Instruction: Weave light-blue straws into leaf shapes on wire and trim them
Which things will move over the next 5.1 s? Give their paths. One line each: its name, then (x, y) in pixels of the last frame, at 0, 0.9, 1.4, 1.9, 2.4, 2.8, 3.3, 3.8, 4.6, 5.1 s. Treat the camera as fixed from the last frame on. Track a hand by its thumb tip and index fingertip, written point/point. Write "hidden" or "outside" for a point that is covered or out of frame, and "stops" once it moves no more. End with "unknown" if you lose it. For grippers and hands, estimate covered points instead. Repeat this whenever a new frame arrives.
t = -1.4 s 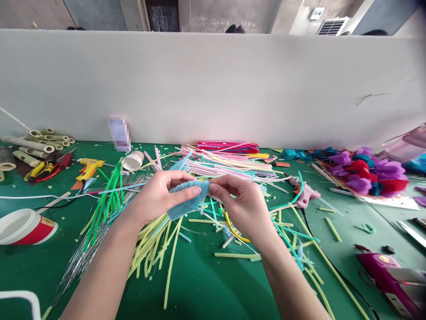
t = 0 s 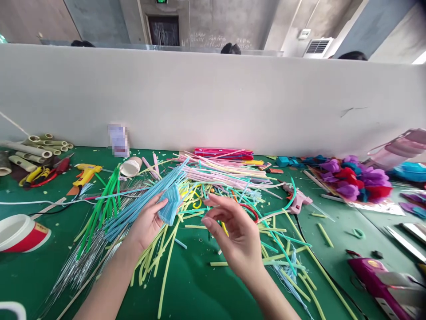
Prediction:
light-blue woven leaf on wire stem: (170, 204) (172, 208) (169, 204) (169, 219) (176, 227) (174, 224) (174, 226) (175, 227) (175, 226) (175, 219)
scissors with red and yellow handles: (238, 214) (238, 214) (238, 214) (233, 222) (237, 223) (244, 223) (234, 233) (232, 223) (228, 222) (245, 216)
left hand: (170, 201)/(171, 188) (173, 203)/(174, 190) (168, 202)/(169, 188) (176, 208)/(180, 197) (183, 217)/(190, 203) (180, 216)/(188, 204) (179, 217)/(189, 204) (181, 218)/(190, 204) (182, 217)/(191, 207) (178, 208)/(184, 198)
right hand: (208, 220)/(209, 199) (210, 227)/(225, 206) (245, 236)/(243, 229) (249, 223)/(242, 209) (247, 216)/(240, 206) (243, 218)/(237, 205) (240, 234)/(228, 217) (235, 224)/(226, 206) (227, 215)/(225, 214) (230, 212)/(241, 198)

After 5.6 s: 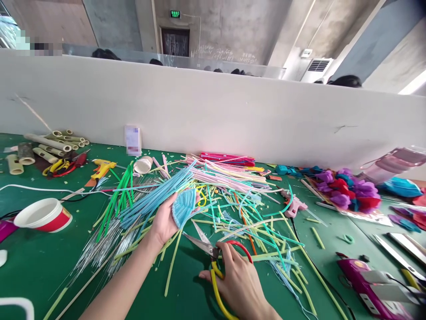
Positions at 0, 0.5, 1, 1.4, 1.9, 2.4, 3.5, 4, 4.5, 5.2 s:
light-blue woven leaf on wire stem: (184, 205) (184, 207) (183, 208) (183, 206) (183, 206) (159, 188) (200, 177) (211, 182) stops
scissors with red and yellow handles: (220, 259) (213, 252) (207, 255) (205, 255) (204, 251) (244, 247) (255, 240) stops
left hand: (180, 194)/(190, 188) (179, 194)/(190, 188) (178, 195)/(187, 189) (176, 196)/(185, 190) (177, 195)/(186, 188) (156, 177)/(162, 166) (195, 171)/(191, 164) (199, 165)/(198, 168) (196, 170)/(194, 169) (194, 167)/(196, 172)
right hand: (202, 273)/(216, 251) (197, 257)/(210, 243) (194, 258)/(206, 253) (189, 256)/(205, 248) (191, 251)/(207, 246) (231, 252)/(242, 235) (218, 190)/(214, 195) (231, 193)/(228, 199) (229, 194)/(227, 200) (230, 192)/(225, 196)

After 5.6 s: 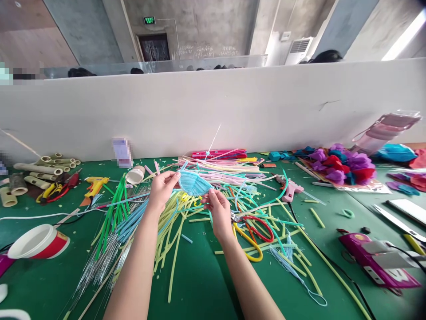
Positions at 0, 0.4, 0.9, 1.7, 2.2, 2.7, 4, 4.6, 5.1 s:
light-blue woven leaf on wire stem: (194, 183) (197, 184) (197, 189) (200, 198) (200, 196) (197, 178) (189, 176) (196, 185) (196, 192)
left hand: (183, 173)/(182, 177) (194, 188)/(186, 189) (188, 190)/(190, 183) (199, 194)/(195, 190) (191, 180)/(191, 186) (187, 176)/(184, 180) (170, 192)/(171, 188) (177, 194)/(176, 205) (172, 191)/(178, 206)
right hand: (210, 189)/(208, 195) (214, 189)/(214, 197) (212, 193)/(211, 188) (199, 199)/(201, 197) (215, 187)/(205, 195) (221, 185)/(209, 189) (209, 195)/(207, 189) (221, 187)/(216, 201) (218, 189)/(216, 212)

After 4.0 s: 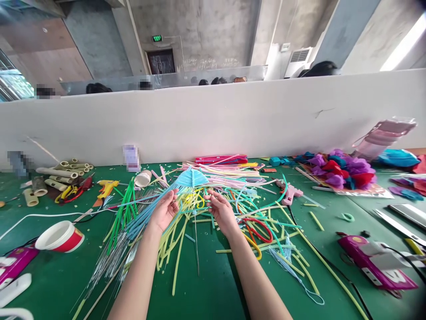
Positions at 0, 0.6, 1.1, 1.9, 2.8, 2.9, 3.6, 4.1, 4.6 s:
light-blue woven leaf on wire stem: (192, 179) (198, 187) (198, 193) (205, 206) (209, 215) (207, 215) (194, 211) (194, 214) (199, 203)
left hand: (175, 193)/(176, 190) (181, 195)/(180, 205) (177, 192)/(182, 206) (196, 200)/(197, 201) (200, 208)/(199, 208) (199, 208)/(199, 208) (191, 201)/(192, 199) (196, 206)/(194, 203) (187, 198)/(192, 202)
right hand: (211, 196)/(209, 191) (221, 189)/(217, 202) (219, 191)/(216, 212) (206, 193)/(207, 200) (207, 201)/(209, 209) (206, 201)/(206, 208) (207, 205)/(203, 207) (204, 209)/(205, 216) (211, 196)/(209, 202)

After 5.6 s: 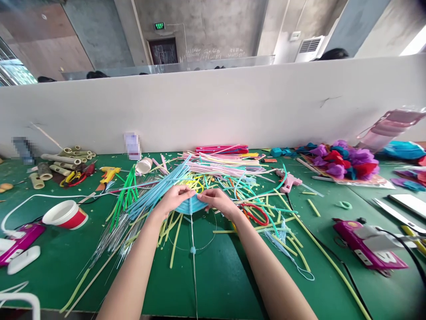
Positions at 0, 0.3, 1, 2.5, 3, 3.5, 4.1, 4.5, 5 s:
light-blue woven leaf on wire stem: (190, 204) (190, 206) (188, 204) (183, 168) (183, 168) (183, 170) (178, 170) (195, 158) (190, 162)
left hand: (195, 191)/(194, 195) (196, 194)/(193, 198) (193, 193)/(190, 195) (161, 168)/(178, 167) (162, 169)/(180, 166) (174, 173)/(181, 172) (158, 171)/(171, 169) (165, 171)/(181, 168) (175, 174)/(179, 172)
right hand: (198, 195)/(200, 201) (196, 195)/(202, 201) (197, 195)/(204, 203) (212, 183)/(210, 177) (210, 185)/(206, 180) (209, 182)/(204, 178) (191, 195)/(194, 200) (203, 187)/(201, 188) (200, 191)/(197, 188)

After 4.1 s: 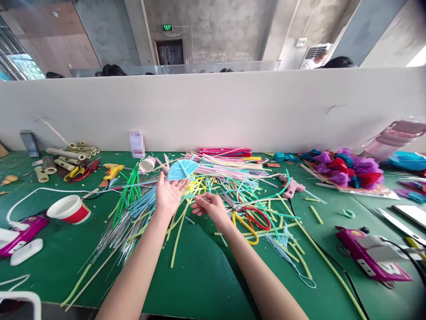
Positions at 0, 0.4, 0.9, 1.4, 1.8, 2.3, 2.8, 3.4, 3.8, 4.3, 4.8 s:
light-blue woven leaf on wire stem: (182, 170) (200, 159) (194, 162) (193, 163) (197, 163) (196, 165) (199, 174) (204, 191) stops
left hand: (163, 171)/(176, 169) (170, 170)/(185, 168) (180, 174)/(183, 172) (172, 173)/(181, 172) (184, 176)/(192, 182) (193, 179)/(198, 182) (183, 176)/(189, 181) (178, 188)/(178, 182) (176, 186)/(174, 183) (176, 187)/(175, 187) (173, 180)/(173, 181)
right hand: (195, 196)/(197, 200) (207, 188)/(205, 190) (204, 192)/(200, 189) (203, 195)/(200, 191) (208, 193)/(206, 187) (194, 200)/(185, 199) (210, 205)/(211, 188) (219, 203)/(222, 188) (218, 204)/(214, 194) stops

